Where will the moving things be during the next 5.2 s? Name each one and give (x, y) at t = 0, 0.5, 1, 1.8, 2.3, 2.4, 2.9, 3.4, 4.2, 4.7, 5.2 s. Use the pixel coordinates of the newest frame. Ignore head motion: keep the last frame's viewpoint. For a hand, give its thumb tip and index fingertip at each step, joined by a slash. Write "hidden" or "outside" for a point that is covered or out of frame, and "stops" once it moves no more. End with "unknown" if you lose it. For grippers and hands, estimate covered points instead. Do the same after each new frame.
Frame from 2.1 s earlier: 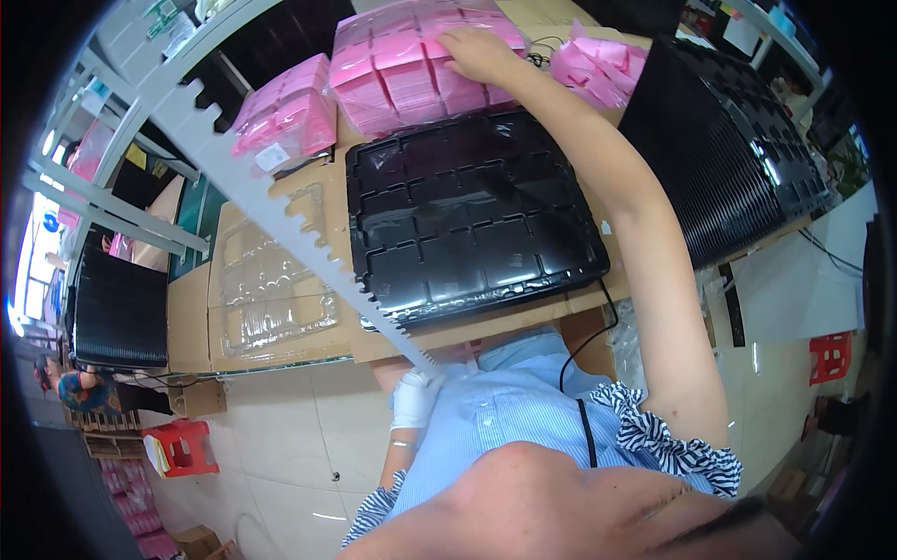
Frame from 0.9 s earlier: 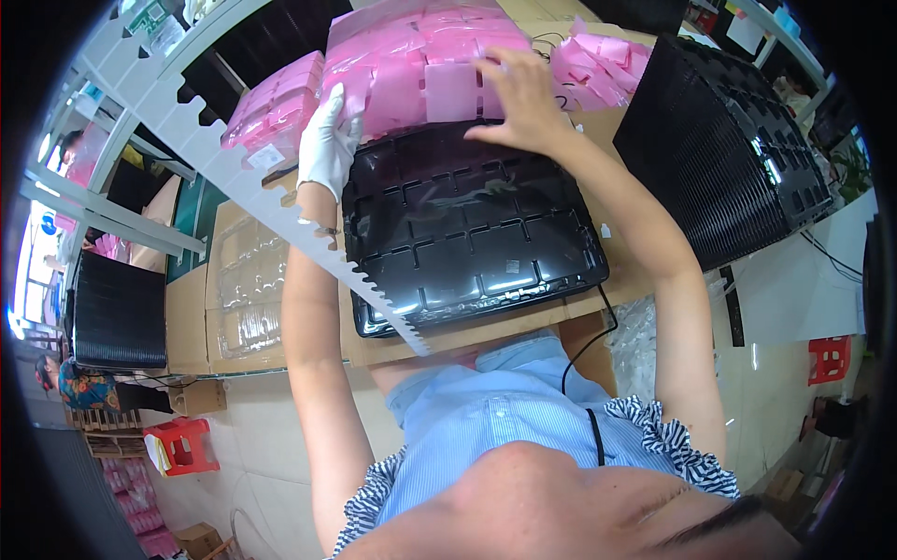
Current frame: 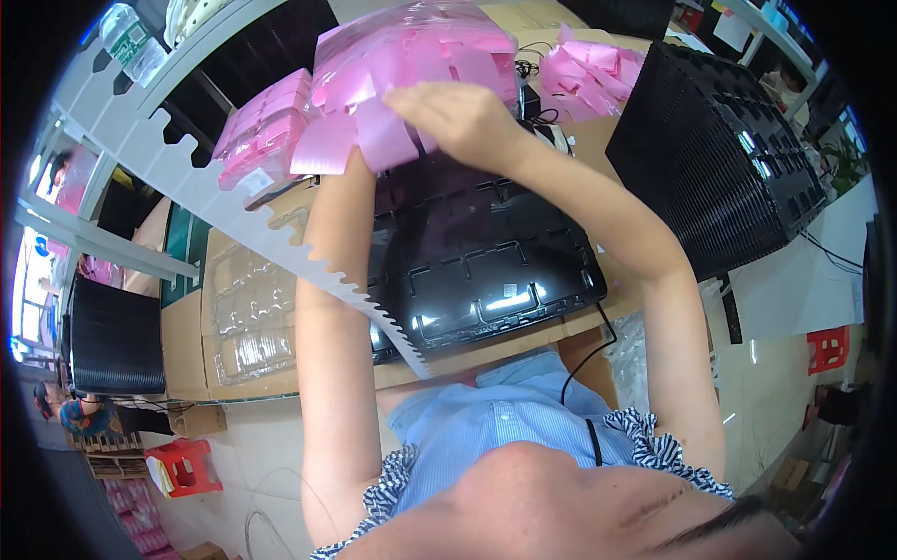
pink slotted foam sheet: (401, 77) (433, 151) (460, 197) (461, 224) stops
left hand: (430, 87)/(421, 72) (409, 179)/(396, 159) (427, 258)/(424, 262) (377, 282)/(372, 289) (364, 273)/(358, 276) (355, 236)/(347, 233) (366, 133)/(354, 129) (392, 205)/(380, 178) (443, 197)/(426, 165) (442, 180)/(418, 159) (401, 190)/(383, 168)
right hand: (429, 115)/(407, 98) (497, 156)/(491, 147) (531, 171)/(530, 176) (558, 243)/(558, 219) (560, 249)/(558, 241) (561, 247)/(559, 240) (562, 254)/(560, 244) (565, 255)/(563, 246) (473, 177)/(466, 154) (459, 167)/(461, 149) (511, 158)/(507, 142)

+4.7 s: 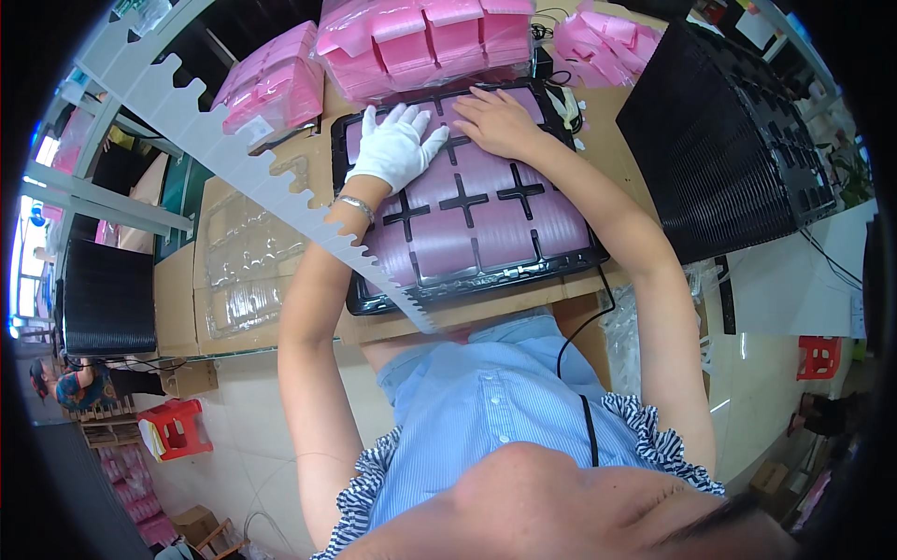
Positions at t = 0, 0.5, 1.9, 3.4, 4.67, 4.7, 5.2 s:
left hand: (442, 133)/(417, 112) (399, 141)/(381, 120) (418, 232)/(436, 214) (408, 247)/(429, 226) (370, 305)/(379, 288) (363, 308)/(372, 291) (369, 305)/(373, 285)
right hand: (460, 121)/(462, 104) (514, 115)/(510, 99) (479, 259)/(461, 233) (546, 227)/(516, 235) (595, 260)/(577, 246) (598, 262)/(581, 247) (583, 263)/(580, 238)

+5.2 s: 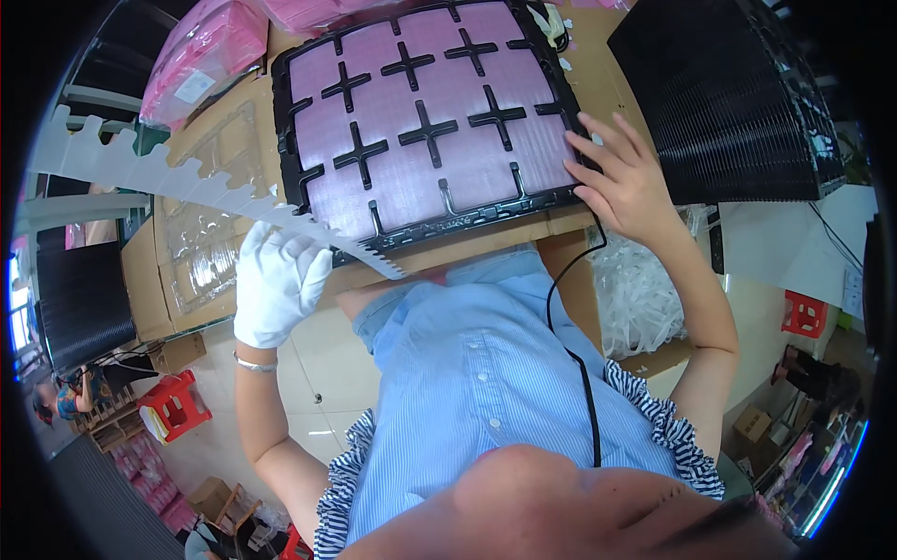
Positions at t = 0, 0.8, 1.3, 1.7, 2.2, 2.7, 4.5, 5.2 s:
pink slotted foam sheet: (421, 101) (415, 95) (84, 285) (167, 196) hidden hidden hidden hidden
black plastic tray: (423, 112) (420, 108) (101, 276) (168, 221) (202, 214) stops
long white strip of adhesive tabs: (217, 193) (217, 193) (217, 193) (217, 193) (217, 193) (217, 193) (274, 133) (272, 137)
left hand: (326, 258)/(329, 233) (290, 213)/(285, 208) (68, 397)/(57, 375) (214, 248)/(205, 234) (277, 209)/(271, 218) (313, 236)/(310, 223) (302, 223)/(303, 218) (308, 224)/(310, 225)
right hand: (575, 197)/(571, 168) (590, 160)/(588, 113) (685, 158)/(664, 118) (646, 152)/(616, 121) (648, 163)/(612, 141) (551, 168)/(535, 144) (317, 58)/(320, 50) (320, 58)/(323, 51)

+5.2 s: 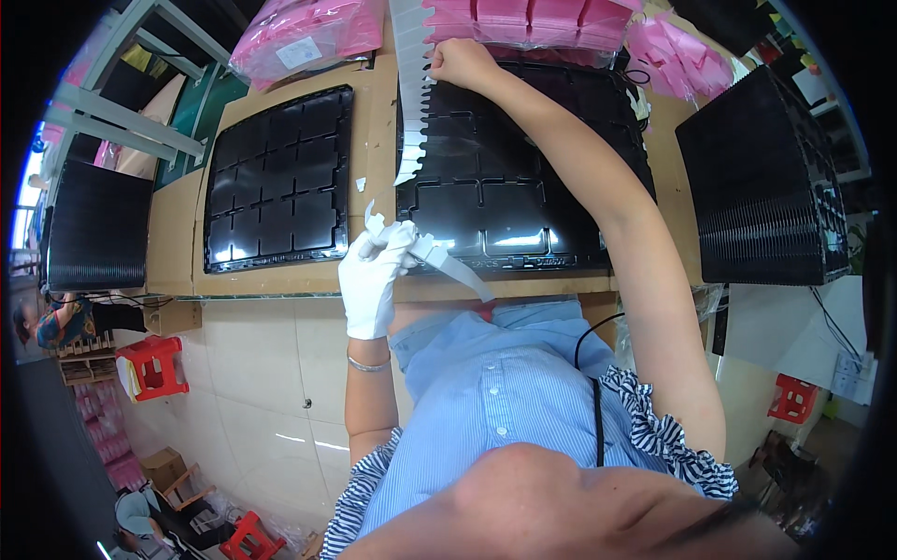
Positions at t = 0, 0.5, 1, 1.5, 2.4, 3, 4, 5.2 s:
long white strip of adhesive tabs: (412, 133) (396, 152) (388, 178) (360, 185) (414, 172) (440, 125) (451, 112) (495, 154)
small white adhesive tab: hidden hidden hidden hidden hidden (595, 87) (597, 69) hidden
left hand: (407, 228)/(404, 229) (403, 227)/(402, 231) (383, 236)/(383, 239) (383, 246)/(382, 244) (425, 221)/(417, 217) (423, 219)/(416, 226) (420, 223)/(413, 230) (466, 231)/(466, 229)
right hand: (430, 74)/(434, 69) (484, 114)/(470, 120) (441, 263)/(442, 255) (443, 227)/(454, 216) (463, 261)/(464, 255) (594, 83)/(603, 84) (605, 66)/(602, 73) (629, 222)/(635, 220)

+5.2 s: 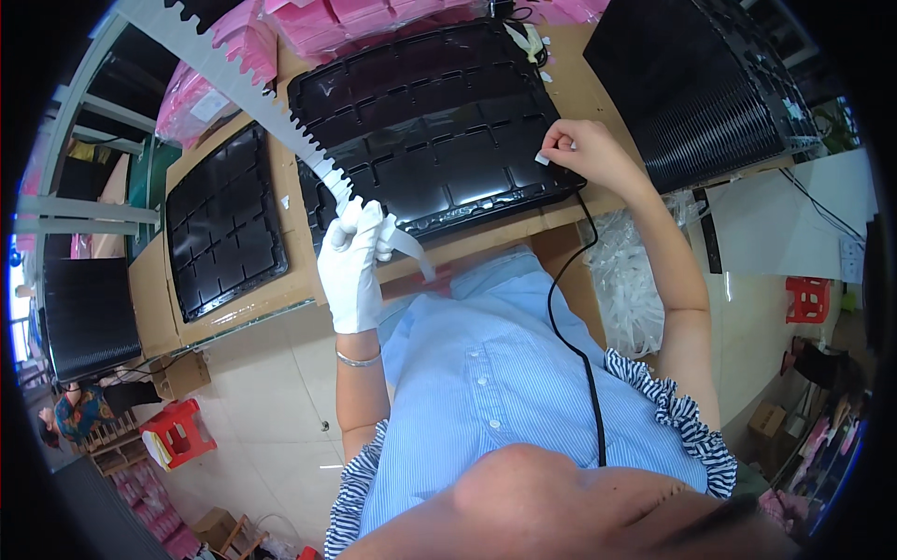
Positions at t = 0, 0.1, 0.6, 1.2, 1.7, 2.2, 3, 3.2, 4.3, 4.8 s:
pink slotted foam sheet: hidden hidden hidden (381, 11) outside outside outside (369, 11) (417, 119) (417, 116)
long white strip of adhesive tabs: (294, 137) (298, 131) (303, 124) (208, 143) stops
left hand: (368, 213)/(370, 212) (372, 211)/(373, 212) (373, 218)/(372, 226) (355, 349)/(340, 334) (315, 97)/(309, 91) (397, 6)/outside (343, 37)/(344, 5) (273, 57)/(289, 42) (341, 199)/(311, 191) (324, 135)/(299, 123)
right hand: (547, 154)/(553, 151) (545, 154)/(553, 151) (552, 173)/(562, 172) (621, 274)/(619, 255) outside outside (471, 12)/(467, 12) (491, 24)/(479, 23) (537, 147)/(548, 118) (540, 108)/(552, 92)

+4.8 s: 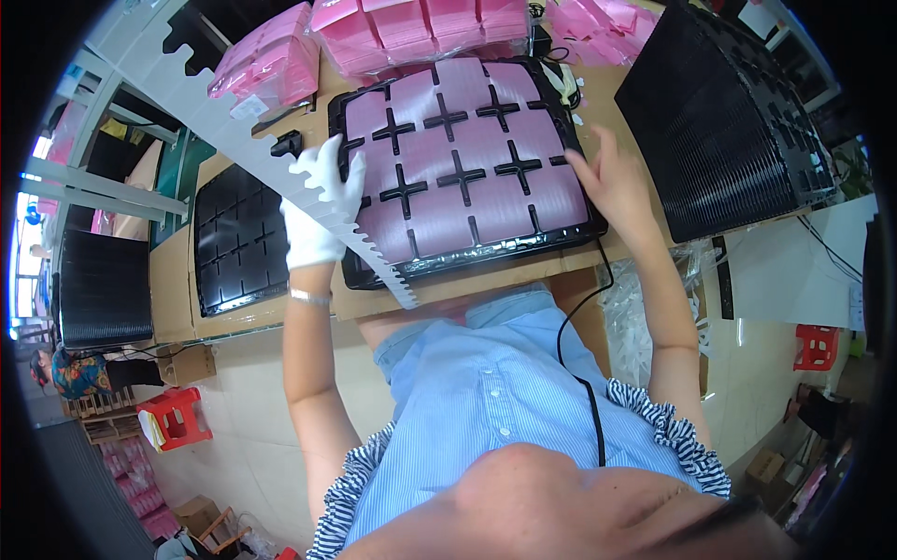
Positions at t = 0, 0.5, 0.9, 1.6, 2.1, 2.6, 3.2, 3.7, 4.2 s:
left hand: (363, 157)/(340, 142) (402, 107)/(378, 97) (400, 120)/(375, 93) (384, 120)/(361, 102) (422, 142)/(430, 119) (367, 272)/(385, 250) (381, 273)/(376, 249) (364, 255)/(338, 238) (360, 250)/(340, 233)
right hand: (570, 152)/(582, 136) (497, 82)/(506, 65) (511, 89)/(510, 69) (510, 92)/(511, 72) (492, 128)/(477, 113) (581, 233)/(560, 217) (570, 229)/(572, 209) (552, 130)/(547, 113) (513, 94)/(516, 78)

